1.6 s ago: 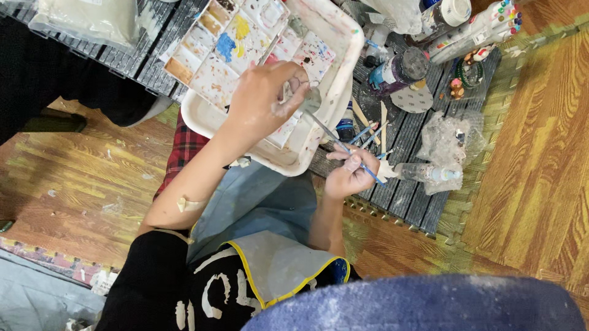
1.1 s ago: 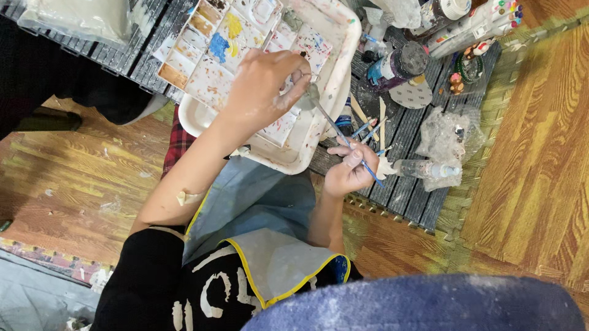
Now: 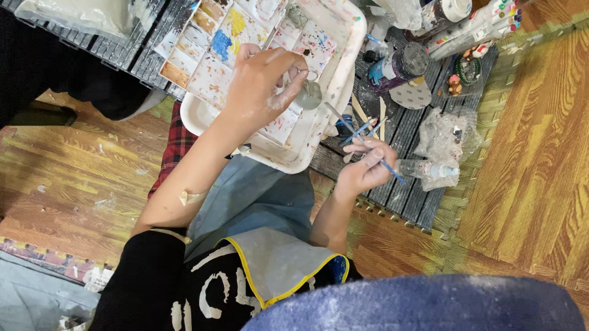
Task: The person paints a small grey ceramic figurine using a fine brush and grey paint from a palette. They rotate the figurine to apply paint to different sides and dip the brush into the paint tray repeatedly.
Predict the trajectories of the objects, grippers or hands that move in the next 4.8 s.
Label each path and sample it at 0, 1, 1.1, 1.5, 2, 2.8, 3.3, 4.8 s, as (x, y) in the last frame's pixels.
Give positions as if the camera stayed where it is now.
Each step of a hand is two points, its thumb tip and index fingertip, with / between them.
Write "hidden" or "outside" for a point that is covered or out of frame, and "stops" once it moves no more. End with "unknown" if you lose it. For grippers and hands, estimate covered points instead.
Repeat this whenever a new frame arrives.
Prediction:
fine blue paintbrush: (364, 143) (359, 142) (364, 150) (364, 137) (340, 147) (347, 122) (353, 105) (374, 157)
small grey ceramic figurine: (308, 95) (297, 101) (296, 100) (291, 102) (281, 100) stops
white tray with paint palette: (273, 72) (267, 66) (266, 67) (265, 60) (271, 61) (280, 60) stops
left hand: (306, 77)/(303, 73) (271, 110)/(269, 106) (270, 108)/(265, 106) (256, 97)/(251, 93) (246, 92)/(240, 89) (134, 50)/(159, 53) (130, 68)/(156, 69) (236, 116)/(256, 108)
right hand: (382, 152)/(372, 145) (374, 157)/(366, 145) (380, 159)/(368, 147) (381, 145)/(372, 138) (341, 142)/(333, 140) (369, 126)/(360, 119) (372, 116)/(362, 106) (356, 143)/(381, 143)

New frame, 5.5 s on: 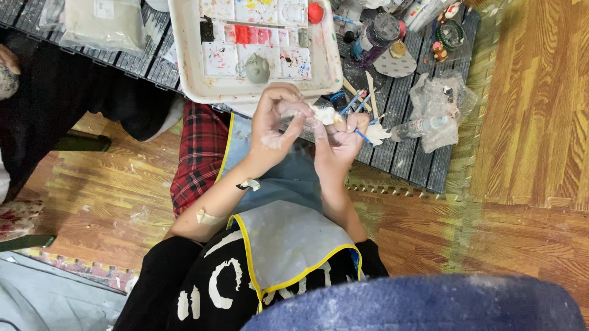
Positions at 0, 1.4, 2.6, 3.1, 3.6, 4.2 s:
fine blue paintbrush: (357, 131) (350, 140) (312, 112) (328, 108) (316, 108) (288, 142)
left hand: (303, 116)/(293, 99) (297, 117)/(282, 121) (249, 80)/(240, 71) (251, 89)/(246, 81) (252, 91)/(249, 81) (285, 143)/(294, 134)
right hand: (316, 121)/(344, 125) (326, 128)/(342, 135) (317, 113)/(309, 112) (329, 99)/(319, 102) (318, 101)/(309, 105) (294, 156)/(294, 148)

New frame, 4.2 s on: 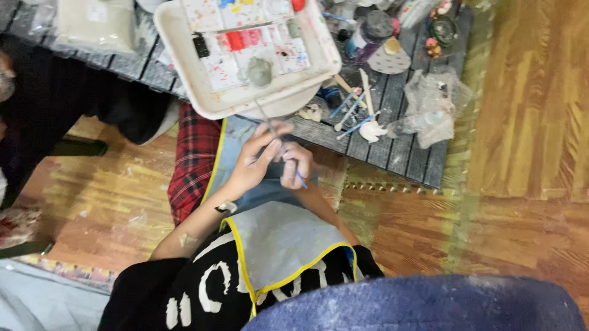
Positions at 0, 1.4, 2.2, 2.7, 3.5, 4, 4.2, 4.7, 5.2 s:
fine blue paintbrush: (281, 144) (226, 123) (218, 127) (207, 133) (229, 134) (279, 116) (298, 108) (302, 112) (298, 109)
clear spray bottle: (419, 123) (301, 105) (307, 83) (374, 74) (420, 140) stops
left hand: (278, 146)/(286, 136) (229, 126)/(239, 122) (220, 125)/(232, 124) (204, 116)/(215, 117) (219, 115)/(234, 116) (263, 125)/(270, 121) (212, 108)/(206, 94) (212, 114)/(202, 92) (224, 120)/(221, 107)
right hand: (287, 158)/(287, 151) (301, 106)/(289, 81) (309, 87)/(297, 59) (355, 78)/(398, 55) (335, 139)/(340, 132) (290, 131)/(290, 123) (304, 117)/(305, 112) (303, 112)/(301, 109) (309, 113)/(307, 109)

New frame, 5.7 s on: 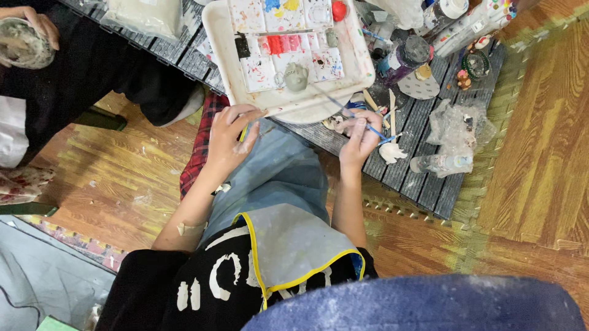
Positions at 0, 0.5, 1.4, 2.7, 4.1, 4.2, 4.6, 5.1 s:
fine blue paintbrush: (350, 114) (330, 124) (359, 123) (356, 119) (348, 111) (332, 104) (334, 78) (325, 84)
left hand: (258, 125)/(260, 114) (261, 126)/(263, 114) (264, 135)/(268, 125) (265, 133)/(266, 125) (239, 116)/(237, 102) (257, 125)/(256, 106) (276, 131)/(279, 106) (280, 134)/(282, 108)
right hand: (357, 118)/(354, 115) (339, 125)/(336, 122) (361, 126)/(359, 121) (360, 128)/(360, 121) (351, 114)/(351, 108) (341, 107)/(340, 103) (340, 82)/(336, 77) (331, 81)/(326, 79)

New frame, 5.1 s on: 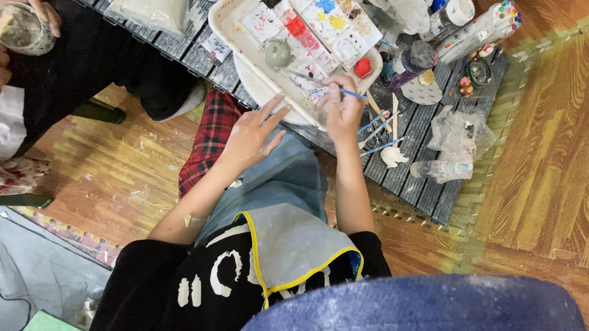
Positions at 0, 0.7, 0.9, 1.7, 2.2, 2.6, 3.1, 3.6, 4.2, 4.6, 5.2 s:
fine blue paintbrush: (329, 85) (350, 97) (352, 99) (314, 72) (321, 70) (319, 69) (309, 73) (307, 80) (293, 86) (300, 78) (319, 63)
white tray with paint palette: (296, 41) (293, 48) stops
left hand: (283, 134)/(286, 109) (294, 136)/(293, 111) (292, 140)/(286, 116) (256, 115)/(249, 102) (254, 114)/(247, 102) stops
right hand: (335, 83)/(330, 81) (364, 101)/(358, 97) (369, 105)/(362, 100) (320, 71)/(315, 68) (326, 70)/(321, 67) (326, 69)/(322, 67) (316, 75)/(313, 72) (313, 79)/(309, 77) (298, 86)/(294, 82) (307, 76)/(302, 74) (328, 61)/(323, 59)

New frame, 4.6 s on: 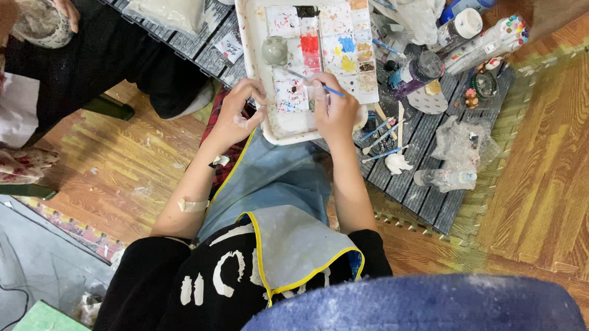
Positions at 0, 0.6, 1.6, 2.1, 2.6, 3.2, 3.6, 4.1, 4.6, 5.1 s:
fine blue paintbrush: (313, 82) (332, 68) (331, 78) (362, 137) (359, 149) (338, 140) (341, 158) (344, 147) (339, 137) (341, 137)
small grey ceramic figurine: (275, 51) (275, 51) (275, 51) (275, 51) (275, 51) (324, 88) (322, 88) (324, 87) (326, 84) (314, 60)
white tray with paint palette: (305, 53) (305, 54) (304, 54) (304, 56) (312, 60) stops
left hand: (263, 109)/(258, 103) (263, 110)/(258, 102) (263, 110)/(257, 103) (279, 131)/(283, 127) (281, 85)/(283, 74) (294, 101)/(295, 92) (294, 101)/(293, 94) (291, 83)/(291, 77) (310, 68)/(308, 64) (287, 69)/(284, 64)
right hand: (320, 80)/(315, 77) (341, 67)/(336, 64) (332, 80)/(326, 78) (368, 139)/(365, 132) (366, 161)/(365, 152) (340, 147)/(339, 141) (340, 151)/(338, 145) (350, 154)/(348, 147) (348, 143)/(344, 138) (352, 141)/(347, 137)

